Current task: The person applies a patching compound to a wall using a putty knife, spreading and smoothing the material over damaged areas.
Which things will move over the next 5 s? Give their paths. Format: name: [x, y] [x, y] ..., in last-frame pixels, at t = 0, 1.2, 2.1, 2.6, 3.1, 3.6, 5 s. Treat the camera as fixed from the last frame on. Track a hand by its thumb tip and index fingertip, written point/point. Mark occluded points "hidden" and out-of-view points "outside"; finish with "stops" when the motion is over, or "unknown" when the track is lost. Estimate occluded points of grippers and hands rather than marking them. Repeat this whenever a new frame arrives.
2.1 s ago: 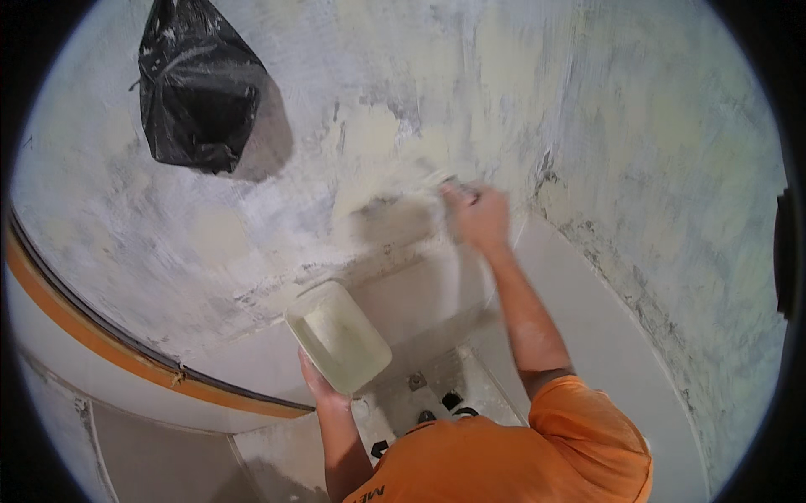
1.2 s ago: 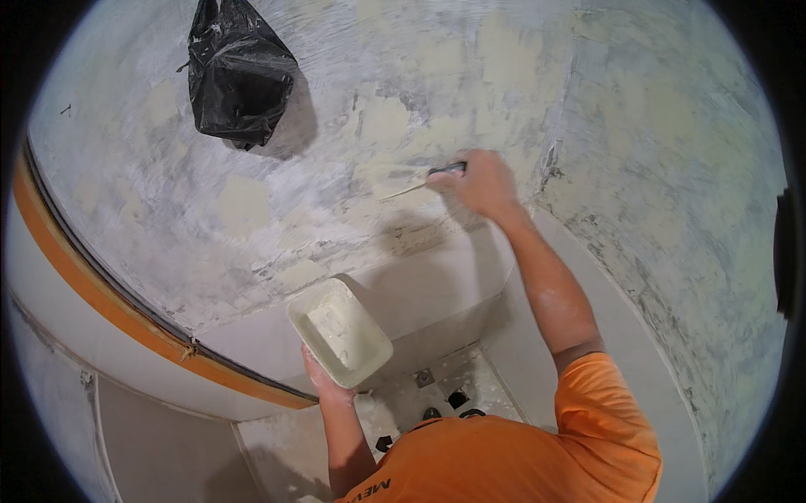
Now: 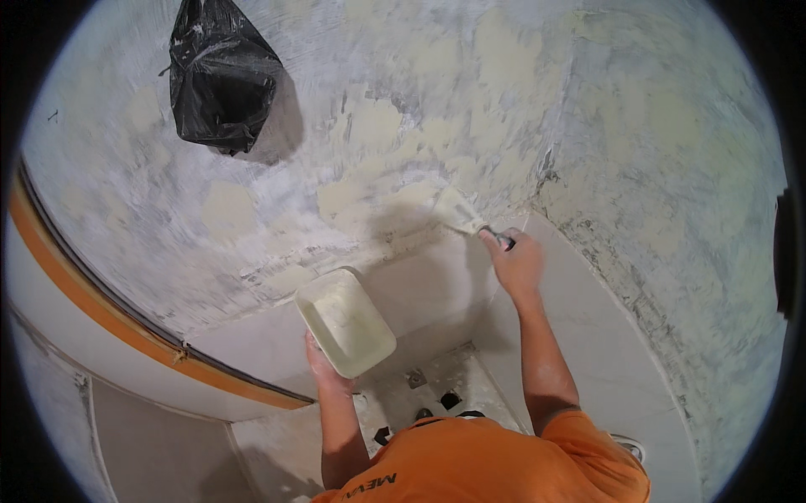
white rectangular plastic tub: [346, 323] [350, 335] [313, 364] [309, 353] [287, 363] [289, 370] [299, 354]
putty knife with black and red handle: [474, 223] [351, 199] [333, 213] [481, 233] [315, 221] [453, 235] [388, 339]
left hand: [315, 322]/[331, 304] [317, 335]/[335, 315] [274, 367]/[293, 344] [272, 361]/[289, 339] [259, 369]/[268, 347] [257, 379]/[268, 358] [251, 366]/[278, 340]
right hand: [480, 235]/[500, 248] [375, 205]/[403, 207] [353, 218]/[384, 213] [487, 243]/[506, 256] [331, 227]/[357, 215] [460, 243]/[475, 262] [393, 321]/[392, 354]

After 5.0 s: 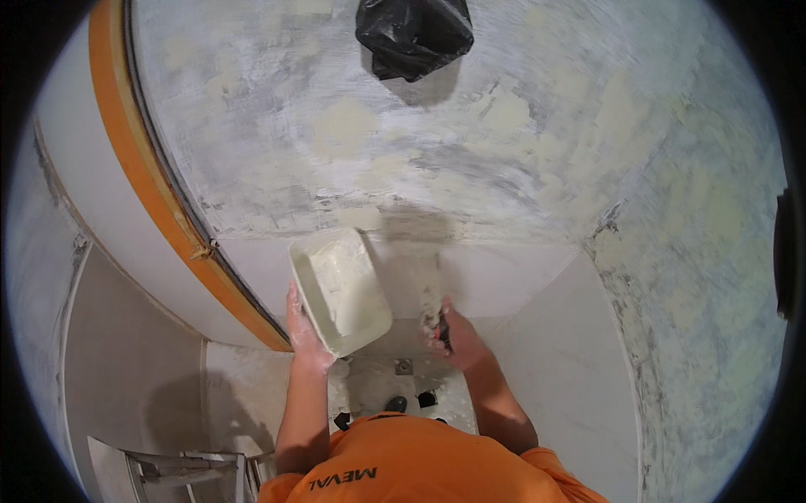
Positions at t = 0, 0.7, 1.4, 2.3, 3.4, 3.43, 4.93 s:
white rectangular plastic tub: [340, 292] [336, 292] [327, 296] [328, 289] [314, 270] [312, 271] [334, 272]
putty knife with black and red handle: [433, 308] [400, 320] [411, 335] [410, 339] [385, 247] [380, 247] [486, 268]
left hand: [288, 285]/[323, 271] [281, 287]/[318, 267] [286, 291]/[317, 272] [279, 289]/[312, 267] [257, 278]/[286, 250] [257, 280]/[286, 252] [281, 282]/[313, 253]
right hand: [444, 293]/[431, 324] [410, 314]/[410, 341] [417, 348]/[428, 349] [419, 341]/[405, 370] [415, 296]/[395, 264] [411, 301]/[390, 271] [520, 278]/[522, 259]

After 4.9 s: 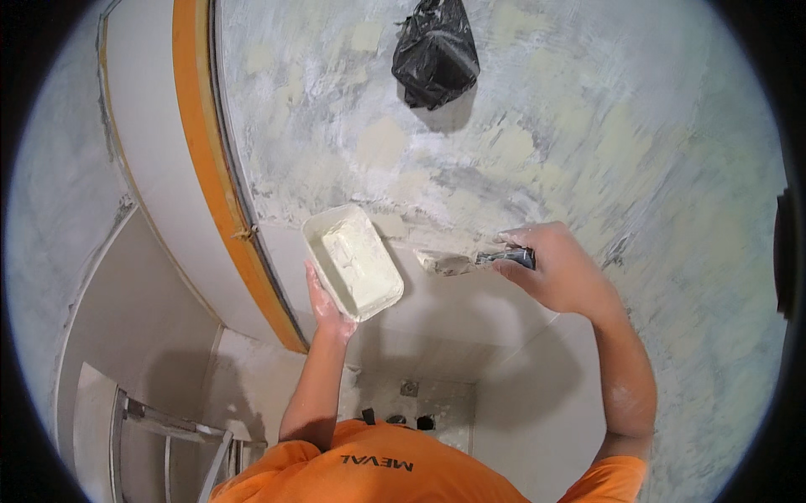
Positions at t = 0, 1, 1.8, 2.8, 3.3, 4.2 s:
white rectangular plastic tub: [353, 263] [408, 347] [415, 373] [384, 352] [389, 355] [386, 360]
putty knife with black and red handle: [472, 260] [462, 389] [475, 403] [452, 421] [422, 410] [432, 421]
left hand: [306, 261]/[338, 245] [362, 335]/[396, 321] [366, 363]/[396, 348] [345, 345]/[383, 329] [354, 347]/[389, 330] [340, 345]/[380, 329]
right hand: [500, 270]/[505, 258] [462, 421]/[467, 399] [474, 435]/[485, 413] [477, 454]/[482, 429] [437, 442]/[434, 419] [463, 450]/[457, 431]

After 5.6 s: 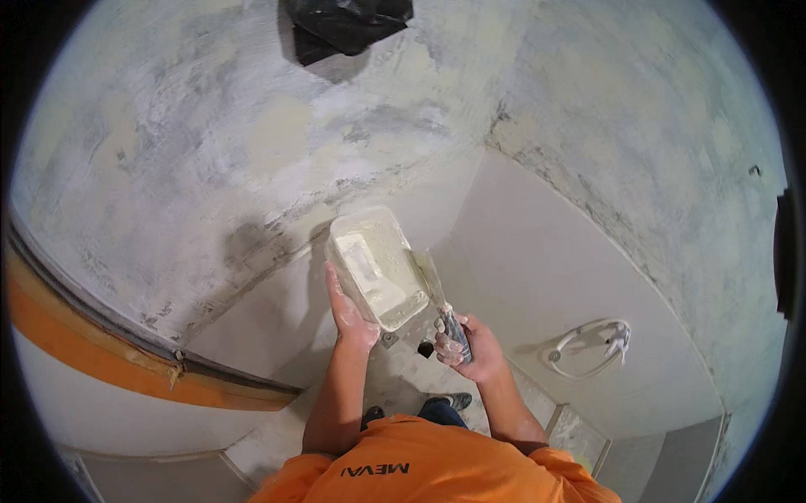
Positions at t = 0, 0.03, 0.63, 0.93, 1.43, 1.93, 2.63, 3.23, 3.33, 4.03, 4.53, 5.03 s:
white rectangular plastic tub: [378, 268] [377, 269] [378, 242] [395, 234] [374, 243] [356, 252] [351, 248] [349, 250] [340, 258] [343, 264] [337, 269] [352, 260]
putty knife with black and red handle: [442, 304] [445, 304] [455, 257] [470, 231] [444, 196] [378, 103] [396, 118] [388, 112] [420, 104] [418, 192] [407, 160] [432, 165]
left hand: [327, 264]/[357, 252] [327, 264]/[357, 253] [336, 244]/[362, 225] [360, 238]/[382, 224] [333, 253]/[359, 228] [324, 247]/[340, 226] [316, 245]/[336, 225] [313, 247]/[330, 228] [307, 254]/[327, 237] [312, 267]/[324, 249] [311, 272]/[325, 259] [327, 263]/[332, 248]
right hand: [461, 310]/[446, 327] [460, 308]/[446, 329] [468, 275]/[457, 297] [487, 244]/[471, 276] [468, 204]/[459, 189] [400, 96]/[416, 88] [413, 126]/[426, 120] [411, 115]/[431, 120] [435, 104]/[451, 114] [423, 196]/[421, 214] [420, 171]/[428, 191] [436, 170]/[432, 189]

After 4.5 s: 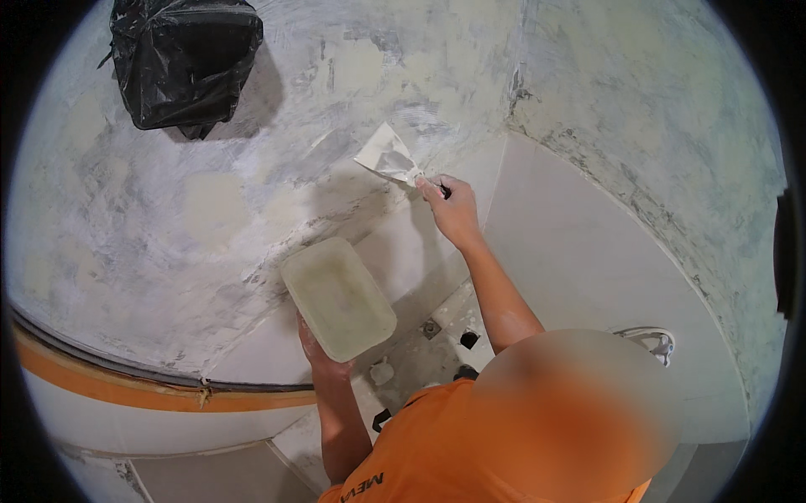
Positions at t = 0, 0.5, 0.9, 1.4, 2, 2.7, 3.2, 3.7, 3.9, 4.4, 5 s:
white rectangular plastic tub: [338, 299] [342, 299] [363, 278] [325, 314] [341, 308] [321, 320] [312, 319] [272, 364] [263, 367] [249, 375] [253, 389]
putty knife with black and red handle: [405, 169] [440, 168] [475, 215] [435, 168] [469, 175] [452, 155] [446, 231] [373, 211] [342, 282] [340, 159] [370, 205]
left hand: [310, 305]/[325, 289] [312, 307]/[323, 284] [331, 286]/[342, 266] [298, 329]/[305, 304] [309, 314]/[323, 293] [291, 329]/[302, 308] [283, 329]/[294, 308] [250, 379]/[254, 361] [244, 386]/[247, 367] [220, 389]/[228, 367] [227, 405]/[234, 382]
right hand: [421, 181]/[436, 201] [446, 173]/[443, 196] [476, 225]/[478, 243] [423, 194]/[439, 175] [458, 205]/[467, 193] [437, 181]/[449, 170] [438, 253]/[448, 231] [353, 239]/[384, 208] [339, 323]/[354, 284] [320, 210]/[355, 167] [351, 243]/[381, 208]

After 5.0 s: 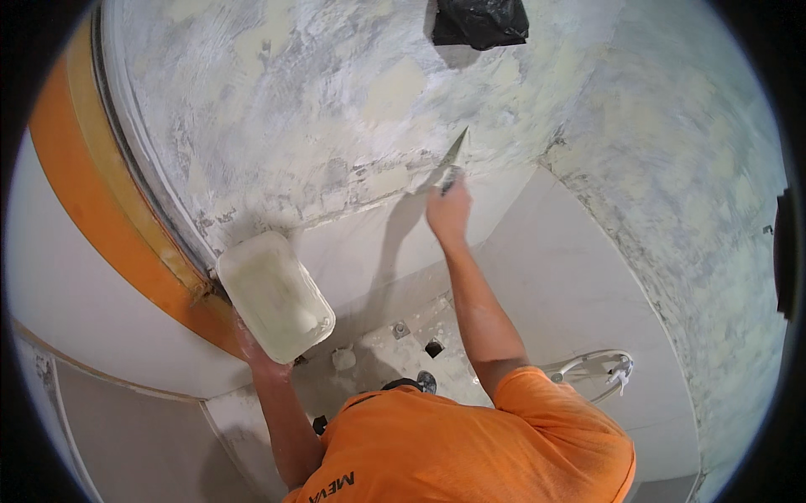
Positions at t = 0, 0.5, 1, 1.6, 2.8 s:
white rectangular plastic tub: [275, 297] [354, 281] [391, 272] [366, 259] [369, 270]
putty knife with black and red handle: [453, 165] [422, 263] [436, 312] [426, 314] [437, 297]
left hand: [237, 306]/[251, 285] [305, 272]/[334, 260] [351, 260]/[378, 250] [364, 270]/[351, 249] [320, 271]/[348, 251]
right hand: [430, 187]/[455, 172] [432, 297]/[422, 277] [460, 326]/[447, 333] [441, 321]/[430, 336] [444, 318]/[443, 303]

